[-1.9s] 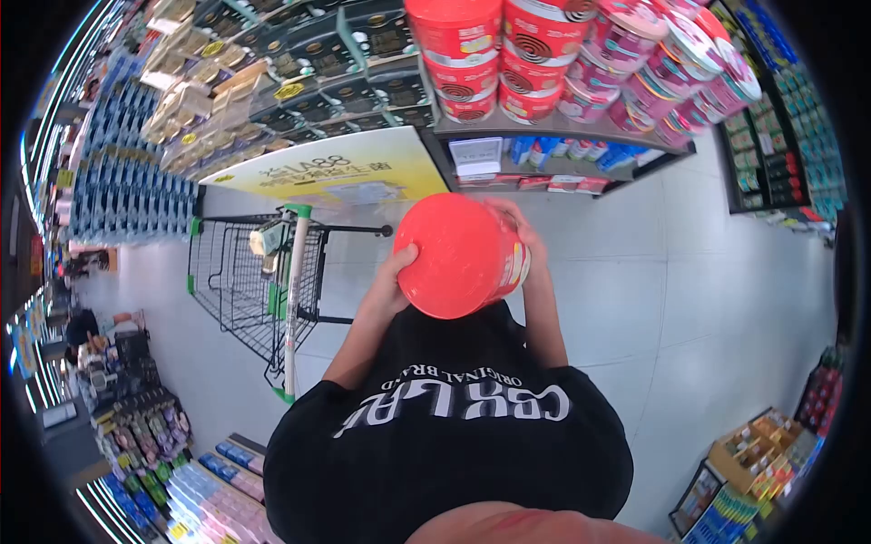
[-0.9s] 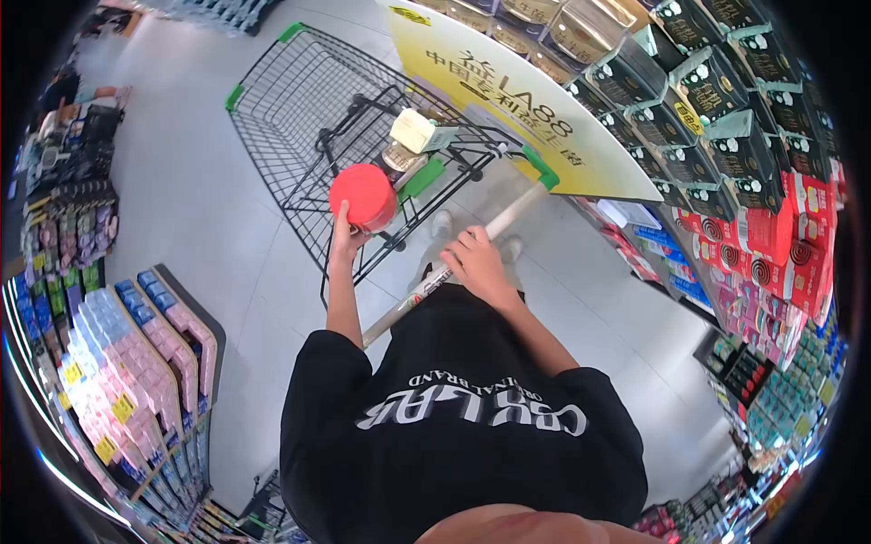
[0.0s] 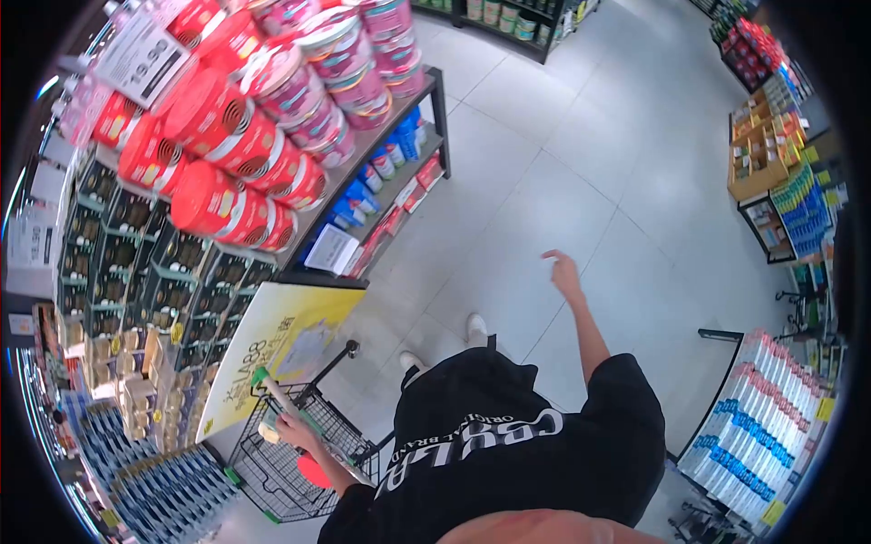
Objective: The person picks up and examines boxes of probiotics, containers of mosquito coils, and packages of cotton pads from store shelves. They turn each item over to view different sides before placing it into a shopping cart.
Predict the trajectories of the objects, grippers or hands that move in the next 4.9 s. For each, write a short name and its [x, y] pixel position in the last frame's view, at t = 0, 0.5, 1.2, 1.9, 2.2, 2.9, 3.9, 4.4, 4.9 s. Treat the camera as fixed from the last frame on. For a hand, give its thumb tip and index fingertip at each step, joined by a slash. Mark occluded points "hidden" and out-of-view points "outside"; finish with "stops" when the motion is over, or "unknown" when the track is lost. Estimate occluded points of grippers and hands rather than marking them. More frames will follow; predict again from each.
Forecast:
pink mosquito coil tub with white lid: [385, 14] [385, 14] [371, 1] [451, 29] [478, 60] [462, 110] [413, 354] [332, 463] [321, 464]
wire shopping cart with green trim: [293, 456] [290, 424] [290, 424] [290, 424] [290, 424] [290, 424] [290, 424] [286, 450] [266, 447]
left hand: [286, 413]/[284, 416] [399, 302]/[393, 301] [389, 236]/[390, 236] [424, 13]/[396, 15] [479, 49]/[435, 33] [434, 94]/[444, 91] [378, 404]/[365, 382] [324, 507]/[319, 492] [307, 485]/[315, 476]
right hand: [555, 269]/[541, 260] [518, 274]/[510, 266] [372, 15]/outside outside [477, 34]/[441, 46] [482, 47]/[466, 43] [353, 345]/[358, 354] [285, 412]/[282, 400] [298, 409]/[299, 394]

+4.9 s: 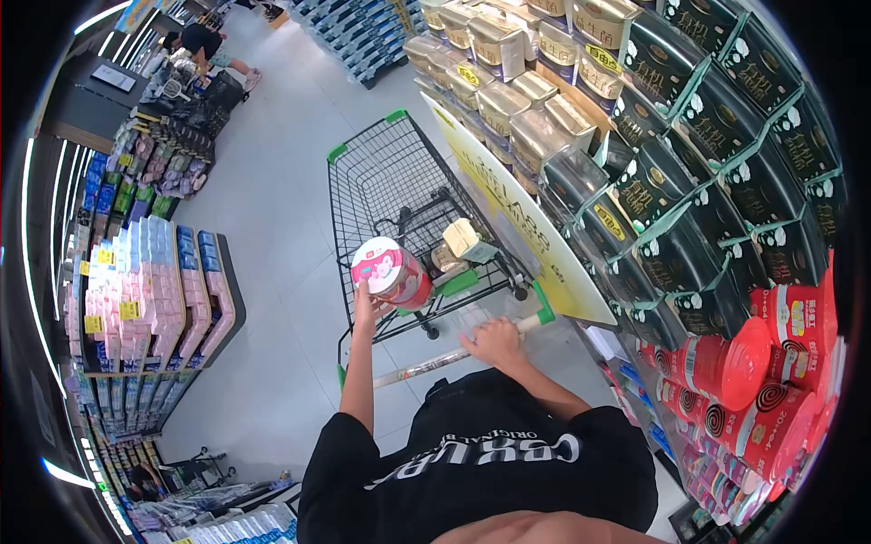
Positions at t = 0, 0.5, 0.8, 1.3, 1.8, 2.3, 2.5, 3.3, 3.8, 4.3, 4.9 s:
pink mosquito coil tub with white lid: [386, 271] [329, 204] [329, 204] [329, 204] [329, 204] [329, 204] [329, 204] [329, 204] [330, 203] [331, 214] [326, 216]
dark green cotton pad pack: [470, 242] [470, 242] [470, 242] [407, 193] [464, 242] [583, 76] [568, 99] [597, 137] stops
gold probiotic pack: [446, 257] [446, 257] [446, 257] [446, 257] [446, 257] [446, 257] [446, 257] [404, 197] [466, 73] [536, 74] [536, 74]
wire shopping cart with green trim: [415, 224] [400, 221] [382, 208] [349, 183] [329, 203] [356, 187] [366, 189] stops
left hand: [363, 281]/[373, 281] [394, 304]/[391, 300] [414, 242]/[402, 218] [402, 199]/[391, 174] [400, 285]/[394, 252] [380, 243]/[385, 241] [380, 207]/[376, 195] [386, 213]/[367, 175] [308, 196]/[293, 192] [307, 213]/[308, 213] [285, 215]/[316, 212]
right hand: [464, 338]/[481, 337] [440, 317]/[457, 313] [414, 297]/[433, 294] [386, 256]/[396, 253] [438, 250]/[491, 217] [530, 77]/[580, 46] [533, 106]/[565, 74] [377, 213]/[404, 185] [431, 94]/[454, 58] [457, 80]/[458, 43] [321, 236]/[340, 185]

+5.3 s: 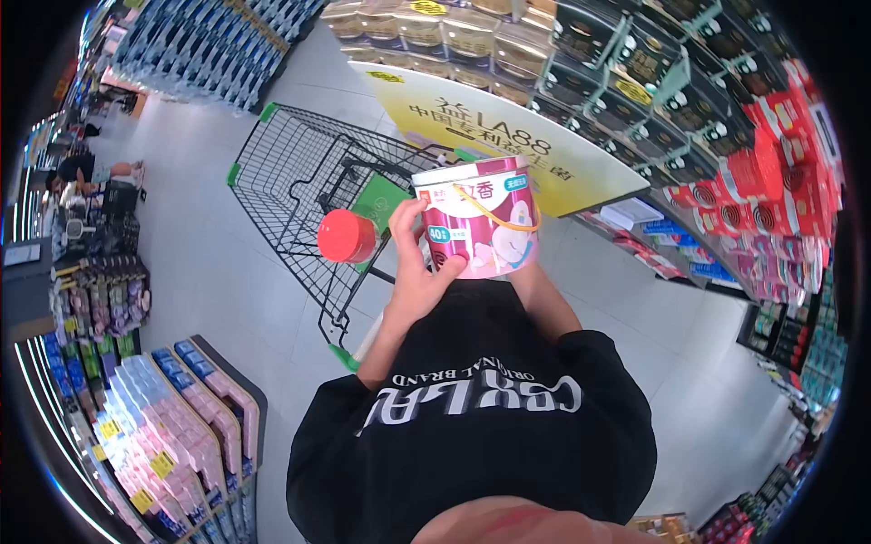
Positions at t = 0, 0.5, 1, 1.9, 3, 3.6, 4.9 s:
pink mosquito coil tub with white lid: [478, 219] [468, 245] [555, 302] [687, 362] [816, 286] [814, 293] [814, 293]
left hand: [459, 256]/[419, 202] [459, 211]/[481, 216] [570, 255]/[573, 278] [714, 331]/[706, 342] [822, 309]/[824, 300] [644, 387]/[633, 378] [363, 227]/[316, 229]
right hand: [514, 192]/[463, 175] [512, 243]/[516, 210] [595, 311]/[579, 296] [704, 379]/[700, 360] [815, 299]/[813, 286] [696, 355]/[687, 359] [414, 240]/[406, 234]

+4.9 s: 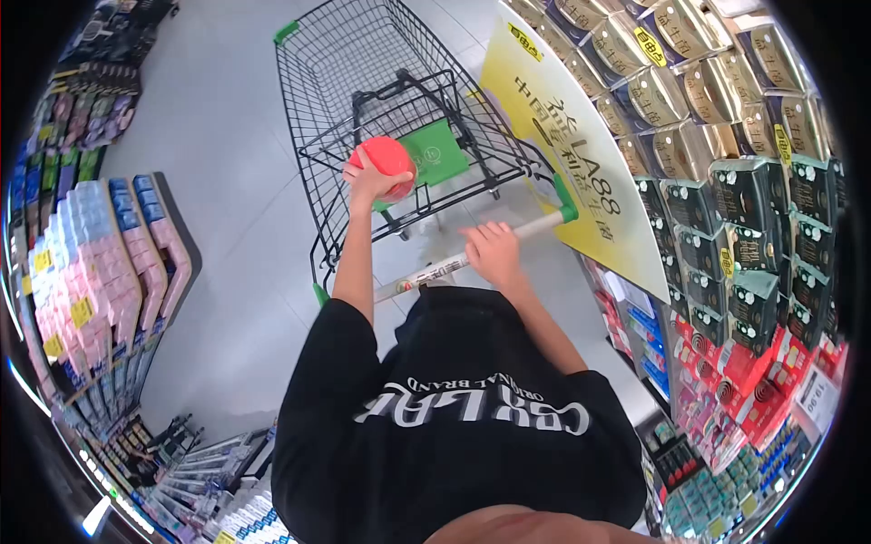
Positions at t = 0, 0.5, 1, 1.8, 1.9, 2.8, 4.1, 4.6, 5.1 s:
red mosquito coil tub: [384, 169] [387, 182] [577, 300] [594, 351] [604, 372] [765, 391] [771, 387] stops
gold probiotic pack: [727, 116] [727, 116] [727, 116] [727, 116] [727, 116] [727, 116] [725, 198] [598, 279] [457, 146]
wire shopping cart with green trim: [395, 129] [397, 127] [397, 127] [397, 127] [397, 127] [398, 131] [397, 104] stops
left hand: [409, 178]/[355, 149] [359, 195]/[366, 144] [560, 243]/[585, 253] [607, 361]/[612, 315] [607, 395]/[632, 337] [496, 263]/[513, 235] [530, 245]/[538, 192] [578, 320]/[626, 281] [452, 174]/[450, 123]
right hand: [469, 241]/[465, 231] [481, 196]/[471, 178] [584, 343]/[644, 319] [605, 402]/[614, 361] [594, 420]/[624, 376] [756, 391]/[756, 425] [739, 202]/[741, 172] [630, 245]/[608, 233] [514, 269]/[519, 249]

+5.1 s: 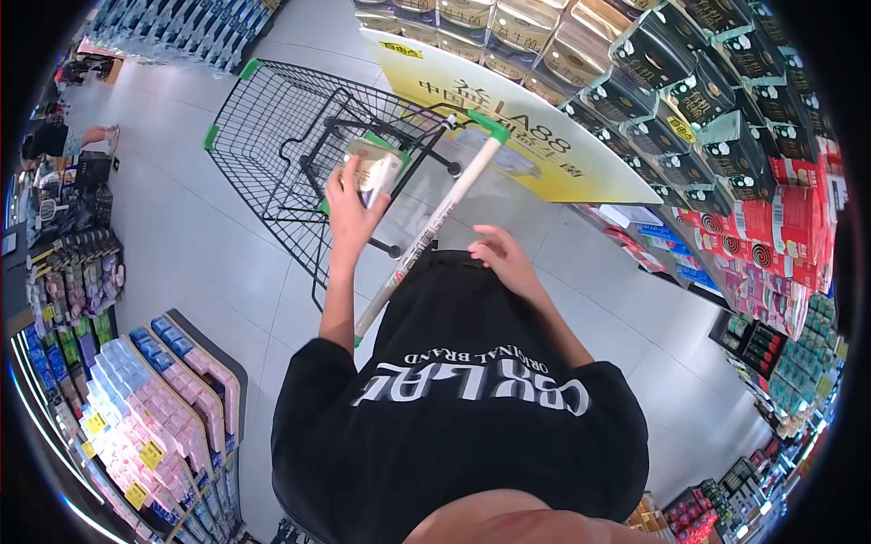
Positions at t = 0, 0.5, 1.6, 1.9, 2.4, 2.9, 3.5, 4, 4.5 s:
red mosquito coil tub: [799, 222] [799, 222] [799, 222] [799, 222] [799, 222] [799, 222] [799, 222] [798, 218] [815, 241]
dark green cotton pad pack: [657, 49] [657, 49] [570, 214] [470, 199] [354, 157] [329, 227] stops
gold probiotic pack: [373, 173] [375, 148] stops
left hand: [385, 196]/[358, 158] [387, 168]/[371, 151] [563, 272]/[577, 226] [474, 252]/[479, 187] [369, 169]/[358, 132] [468, 200]/[456, 168] [472, 202]/[460, 179] stops
right hand: [479, 248]/[476, 228] [641, 138]/[651, 112] [591, 198]/[559, 178] [474, 207]/[485, 182] [549, 235]/[554, 210] [733, 130]/[766, 114] [782, 126]/[801, 119] [801, 209]/[816, 216] [827, 272]/[825, 272]

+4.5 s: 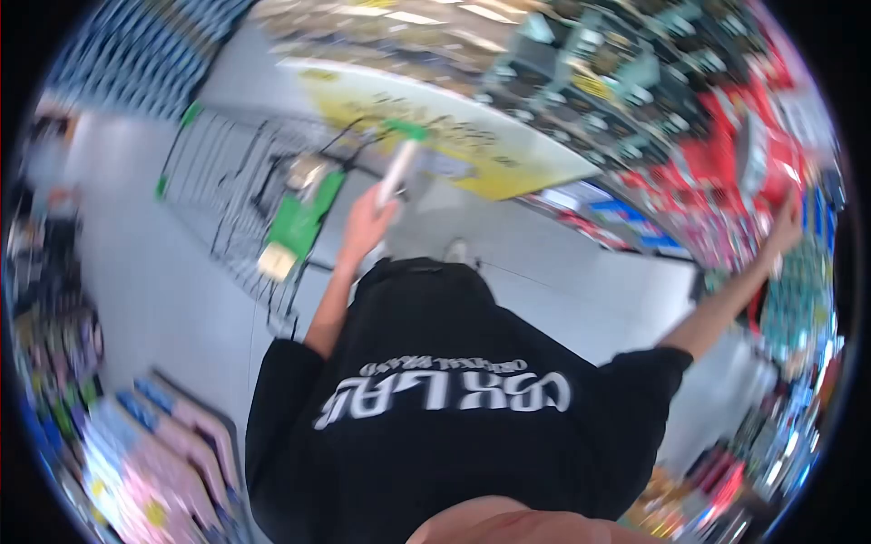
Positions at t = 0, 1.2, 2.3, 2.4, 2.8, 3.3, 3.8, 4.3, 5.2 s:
red mosquito coil tub: [769, 163] [406, 215] [303, 216] [304, 216] [288, 213] stops
pink mosquito coil tub with white lid: [763, 249] [763, 249] [763, 249] [763, 249] [763, 249] [763, 249] [763, 249] [763, 249] [769, 286]
wire shopping cart with green trim: [265, 204] [290, 196] [226, 192] [226, 192] [259, 198] [330, 207] [525, 206] stops
left hand: [395, 203]/[385, 185] [368, 177]/[419, 172] [265, 228]/[264, 223] [269, 232]/[266, 229] [335, 230]/[312, 220] [399, 241]/[378, 232] [589, 267]/[591, 251] [646, 273]/[645, 264] [759, 306]/[763, 289]
right hand: [790, 190]/[789, 192] [423, 259]/[452, 188] [332, 252]/[334, 244] [333, 250]/[333, 242] [471, 254]/[458, 241] [567, 356]/[566, 348] [571, 330]/[567, 328] [764, 279]/[777, 288] [781, 320]/[788, 298]

